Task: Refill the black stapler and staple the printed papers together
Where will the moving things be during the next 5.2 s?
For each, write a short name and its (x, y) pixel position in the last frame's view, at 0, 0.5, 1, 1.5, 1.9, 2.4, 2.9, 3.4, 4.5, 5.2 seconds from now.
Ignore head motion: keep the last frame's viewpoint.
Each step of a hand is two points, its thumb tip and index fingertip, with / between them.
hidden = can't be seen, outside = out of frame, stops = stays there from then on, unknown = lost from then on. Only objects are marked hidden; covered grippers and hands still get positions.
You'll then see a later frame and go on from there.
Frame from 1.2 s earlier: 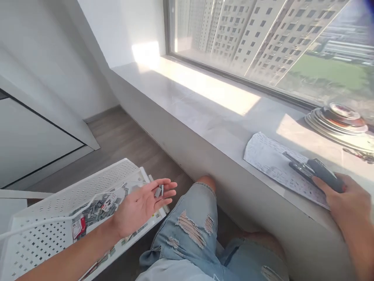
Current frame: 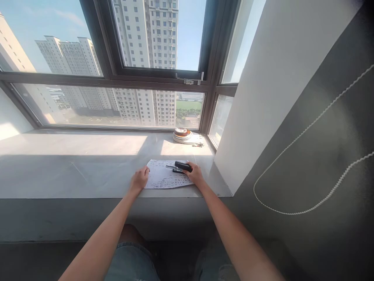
black stapler: (182, 168) (181, 170) (180, 173) (180, 172) (179, 171) (179, 171) (179, 171) (180, 173) (180, 174) (194, 164)
printed white papers: (167, 176) (167, 176) (167, 176) (167, 176) (167, 176) (167, 176) (167, 176) (167, 176) (167, 176) (157, 179)
silver staple strips: hidden hidden (148, 175) (164, 173) (166, 171) (165, 172) hidden hidden hidden hidden
left hand: (147, 170)/(150, 173) (146, 168)/(148, 167) (155, 173)/(153, 174) (167, 174)/(165, 173) (170, 173)/(168, 171) (170, 175)/(166, 173) (145, 159)/(144, 157) (143, 159)/(141, 159) (175, 176)/(175, 171) (155, 180)/(155, 171)
right hand: (183, 170)/(184, 166) (182, 174)/(182, 168) (181, 176)/(180, 170) (181, 175)/(180, 170) (180, 175)/(180, 169) (180, 175)/(180, 168) (181, 175)/(181, 168) (181, 175)/(181, 170) (182, 176)/(181, 170) (195, 165)/(195, 162)

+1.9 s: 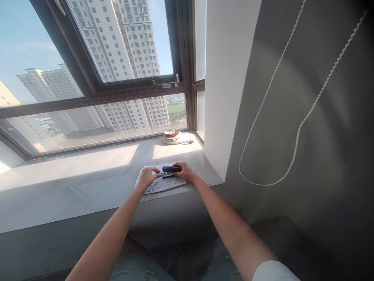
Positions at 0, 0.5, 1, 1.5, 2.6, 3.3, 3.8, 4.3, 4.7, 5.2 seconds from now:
black stapler: (171, 171) (170, 171) (171, 170) (171, 172) (170, 173) (185, 161) (176, 168) (174, 170) (178, 166) (177, 168)
printed white papers: (161, 180) (161, 180) (161, 180) (161, 180) (161, 180) (152, 183) (151, 180) (152, 180) (156, 186) (152, 186)
left hand: (162, 175)/(160, 173) (162, 177)/(159, 175) (136, 166)/(135, 165) (135, 167)/(133, 167) (165, 176)/(166, 171) (149, 184)/(149, 176) (148, 181)/(147, 173) (150, 181)/(149, 173) (153, 179)/(151, 174) (152, 182)/(149, 177)
right hand: (173, 174)/(171, 168) (172, 174)/(172, 168) (173, 174)/(172, 168) (173, 174)/(172, 169) (172, 174)/(171, 169) (185, 162)/(186, 159) (176, 171)/(175, 166) (174, 171)/(172, 168) (178, 167)/(177, 163) (177, 168)/(175, 164)

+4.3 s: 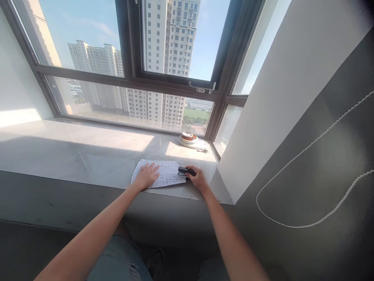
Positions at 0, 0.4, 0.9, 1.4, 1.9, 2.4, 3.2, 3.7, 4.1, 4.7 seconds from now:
printed white papers: (160, 174) (163, 181) (159, 180) (164, 183) (160, 183) (161, 185) (161, 179) (167, 181) stops
left hand: (159, 174)/(159, 166) (163, 174)/(161, 167) (161, 176)/(158, 170) (167, 179)/(167, 172) (175, 184)/(177, 175) (175, 184)/(176, 176) (175, 182)/(175, 172) (174, 190)/(183, 183) (160, 177)/(162, 171) (162, 176)/(165, 172)
right hand: (186, 173)/(185, 169) (191, 170)/(190, 166) (190, 171)/(188, 167) (187, 173)/(185, 169) (189, 172)/(187, 168) (186, 171)/(186, 170) (191, 167)/(189, 169) (193, 165)/(191, 170) (192, 166)/(191, 173) (190, 169)/(192, 177)

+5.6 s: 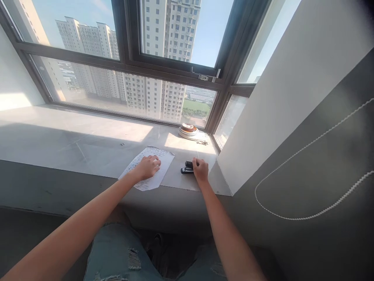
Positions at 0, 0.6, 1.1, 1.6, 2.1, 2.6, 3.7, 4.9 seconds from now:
black stapler: (188, 167) (188, 167) (187, 167) (186, 166) (185, 165) (184, 166) (183, 167) (194, 161)
printed white papers: (148, 168) (162, 176) (164, 177) (167, 177) (171, 173) stops
left hand: (160, 168)/(160, 166) (173, 176)/(177, 168) (172, 178)/(183, 175) (177, 181)/(186, 176) unknown
right hand: (195, 158)/(198, 167) (190, 159)/(192, 169) (188, 160)/(189, 168) (188, 160)/(188, 168) (187, 160)/(186, 166) (186, 161)/(186, 166) (183, 163)/(184, 166) (196, 163)/(196, 161)

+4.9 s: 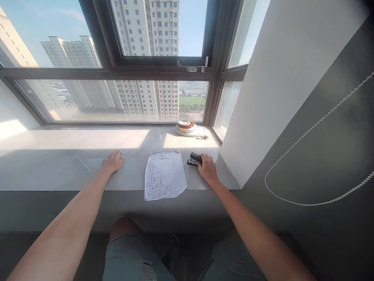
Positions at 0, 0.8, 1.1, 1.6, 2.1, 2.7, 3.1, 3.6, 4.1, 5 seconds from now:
black stapler: (195, 159) (203, 154) (179, 163) (175, 165) (177, 165) (176, 165) (167, 164) (178, 159) (174, 160) (181, 166)
left hand: (123, 155)/(120, 151) (164, 160)/(154, 153) (165, 161)/(158, 153) (163, 159)/(158, 152) (158, 156)/(165, 155) (155, 156)/(163, 157) (152, 156)/(159, 156) (158, 159)/(161, 157) (169, 159)/(167, 157) (148, 157)/(152, 156)
right hand: (198, 161)/(198, 159) (205, 154)/(206, 153) (180, 164)/(180, 159) (180, 160)/(177, 159) (188, 160)/(184, 162) (176, 167)/(177, 163) (171, 168)/(163, 165) (178, 163)/(178, 159) (171, 163)/(166, 164) (198, 154)/(194, 152)

